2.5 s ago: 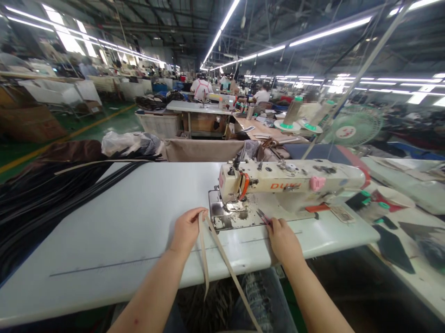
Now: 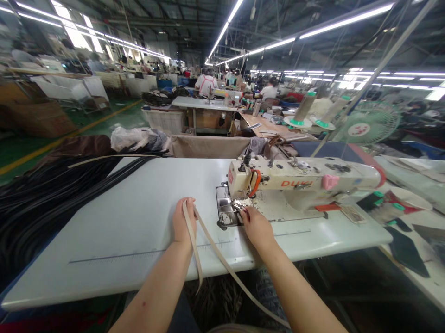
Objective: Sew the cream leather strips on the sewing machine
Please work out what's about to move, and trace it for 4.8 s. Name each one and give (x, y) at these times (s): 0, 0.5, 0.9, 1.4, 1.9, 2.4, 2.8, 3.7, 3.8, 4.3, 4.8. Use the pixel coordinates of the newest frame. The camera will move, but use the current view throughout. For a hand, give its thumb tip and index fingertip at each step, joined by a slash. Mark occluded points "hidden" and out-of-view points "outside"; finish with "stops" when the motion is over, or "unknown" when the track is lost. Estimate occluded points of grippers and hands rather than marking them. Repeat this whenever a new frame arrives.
cream leather strip: (211, 242) (211, 242) (211, 242) (211, 242) (211, 241) (211, 241) (211, 241) (217, 242) (215, 245) (211, 257) (213, 263)
pink thread snips: (240, 210) (240, 210) (240, 209) (242, 209) (246, 208) (245, 209) (245, 208) (236, 225) (232, 230) (209, 240) (211, 248)
left hand: (190, 199)/(194, 201) (191, 199)/(194, 202) (191, 199)/(194, 201) (191, 199)/(194, 202) (191, 199)/(195, 202) (191, 199)/(195, 202) (191, 199)/(195, 202) (196, 204)/(198, 205) (196, 209)/(198, 210) (201, 226)/(203, 224) (203, 229)/(206, 231)
right hand: (243, 211)/(244, 212) (244, 211)/(245, 212) (243, 211)/(244, 212) (245, 210)/(247, 211) (246, 210)/(248, 211) (245, 210)/(247, 211) (246, 209)/(248, 209) (240, 226)/(238, 232) (235, 231)/(233, 237) (213, 242)/(220, 251) (215, 251)/(217, 255)

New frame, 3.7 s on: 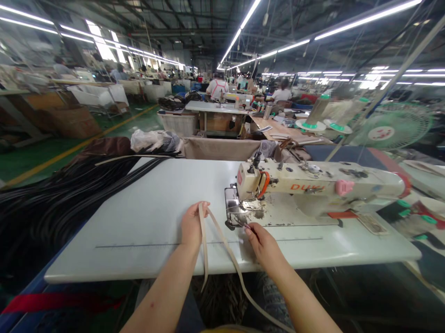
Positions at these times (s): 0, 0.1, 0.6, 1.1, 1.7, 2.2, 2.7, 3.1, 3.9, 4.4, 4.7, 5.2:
cream leather strip: (225, 240) (223, 243) (219, 254) (221, 259) (224, 257) (217, 270) (208, 269) (206, 269) (202, 273) (200, 276) (197, 281) (203, 280)
pink thread snips: (243, 225) (240, 229) (218, 236) (220, 243) (234, 247) (226, 242) (221, 249) (220, 250) (219, 254) (220, 257) (222, 247) (225, 257)
left hand: (206, 203)/(207, 204) (206, 208)/(208, 209) (210, 223)/(212, 222) (212, 226)/(215, 229) (211, 229)/(216, 231) (201, 225)/(205, 234) (195, 223)/(198, 236) (198, 224)/(202, 236) (204, 225)/(209, 238) (208, 226)/(213, 239) (208, 227)/(214, 241) (211, 228)/(216, 243)
right hand: (248, 227)/(245, 232) (243, 231)/(240, 237) (221, 239)/(227, 250) (223, 248)/(224, 252) (221, 252)/(229, 260) (228, 246)/(226, 250) (223, 253)/(221, 248) (223, 258)/(222, 255) (223, 261)/(222, 257) (218, 261)/(215, 264) (226, 251)/(225, 260) (216, 257)/(216, 263)

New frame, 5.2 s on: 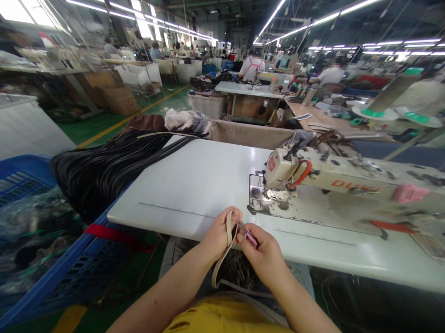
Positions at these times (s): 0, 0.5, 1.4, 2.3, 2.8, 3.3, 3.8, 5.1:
cream leather strip: (226, 251) (223, 249) (223, 245) (259, 241) (270, 244) (260, 241) (272, 238) (268, 227)
pink thread snips: (249, 237) (255, 230) (256, 219) (316, 228) stops
left hand: (238, 208)/(240, 223) (233, 205)/(236, 219) (229, 203)/(232, 217) (261, 214)/(258, 225) (269, 222)/(269, 201) (243, 205)/(233, 189) (260, 211)/(257, 196) (260, 187)/(258, 176)
right hand: (240, 235)/(238, 240) (247, 232)/(248, 235) (261, 228)/(260, 235) (262, 255)/(254, 239) (274, 253)/(267, 245) (262, 245)/(255, 236) (275, 245)/(268, 236) (270, 222)/(265, 208)

